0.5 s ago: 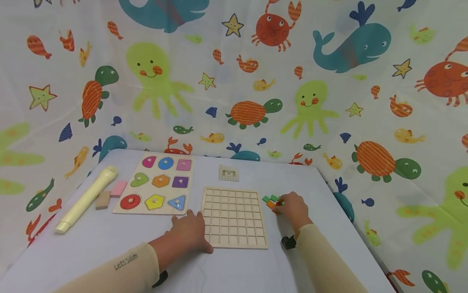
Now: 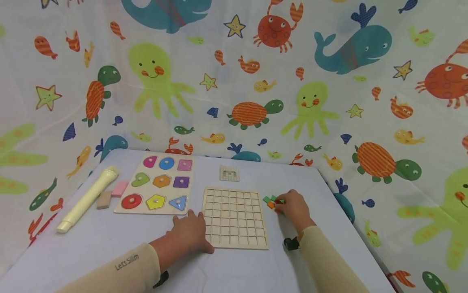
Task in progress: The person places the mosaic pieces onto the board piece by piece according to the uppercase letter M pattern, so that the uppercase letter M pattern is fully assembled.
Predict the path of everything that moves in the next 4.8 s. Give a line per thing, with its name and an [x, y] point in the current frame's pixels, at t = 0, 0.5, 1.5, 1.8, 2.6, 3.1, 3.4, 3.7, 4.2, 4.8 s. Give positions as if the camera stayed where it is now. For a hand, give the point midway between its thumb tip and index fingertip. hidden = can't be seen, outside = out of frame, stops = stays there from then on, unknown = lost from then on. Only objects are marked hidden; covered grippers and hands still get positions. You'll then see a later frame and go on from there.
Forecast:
red quarter-circle mosaic piece: [278, 202] [260, 202] [224, 207] [218, 205] stops
right hand: [272, 206] [253, 205] [217, 212] [212, 210] [211, 211] [211, 211] [210, 211] [206, 205] [230, 205] [265, 200]

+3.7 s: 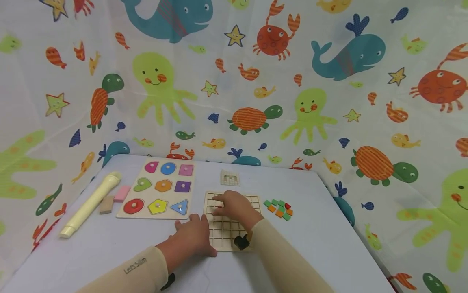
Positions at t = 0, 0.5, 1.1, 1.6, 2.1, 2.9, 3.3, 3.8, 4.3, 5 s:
green square mosaic piece: [267, 203] [267, 203] [267, 203] [268, 204] [266, 204] [257, 207] [256, 206] [256, 205] [244, 203] [228, 209]
right hand: [207, 208] [232, 208] [265, 203] [264, 207] [263, 209] [259, 206] [252, 209] [251, 209] [239, 207] [222, 212]

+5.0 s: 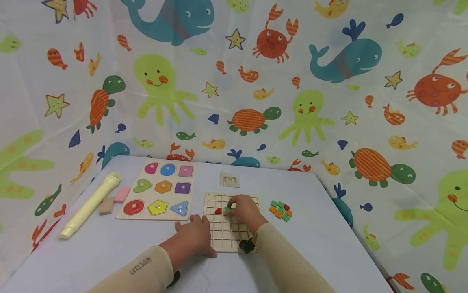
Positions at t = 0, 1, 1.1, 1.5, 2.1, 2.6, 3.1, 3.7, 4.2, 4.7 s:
right hand: [222, 213] [221, 216] [220, 215] [215, 211] [240, 212] [277, 215] [281, 221] [281, 221] [277, 220] [276, 221]

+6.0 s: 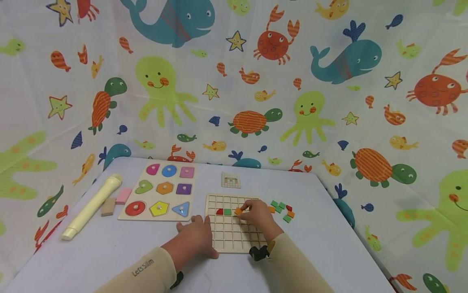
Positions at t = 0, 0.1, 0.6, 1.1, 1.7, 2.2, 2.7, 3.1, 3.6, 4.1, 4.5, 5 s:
green square mosaic piece: [287, 218] [287, 218] [287, 218] [287, 218] [287, 218] [287, 218] [287, 218] [287, 218] [286, 218] [284, 217] [278, 213] [262, 211]
right hand: [235, 216] [233, 216] [232, 215] [230, 214] [237, 214] [272, 218] [283, 220] [283, 222] [282, 221] [279, 221] [274, 219] [256, 216]

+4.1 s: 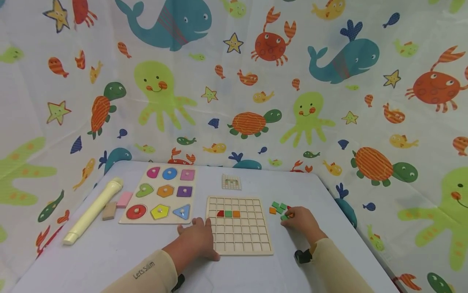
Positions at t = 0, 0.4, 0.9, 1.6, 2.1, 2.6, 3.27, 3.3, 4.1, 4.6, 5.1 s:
green square mosaic piece: [284, 218] [279, 214] [262, 213] [243, 214] stops
right hand: [280, 222] [275, 220] [256, 217] [239, 218] [239, 219] [239, 219] [252, 211] [254, 210] [288, 211] stops

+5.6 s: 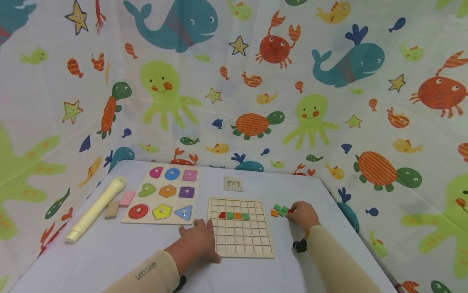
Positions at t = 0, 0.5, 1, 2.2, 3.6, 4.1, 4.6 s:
red quarter-circle mosaic piece: [290, 212] [282, 208] [260, 212] [252, 215] stops
right hand: [286, 218] [275, 216] [254, 218] [247, 220] [284, 209] [281, 212] [276, 211]

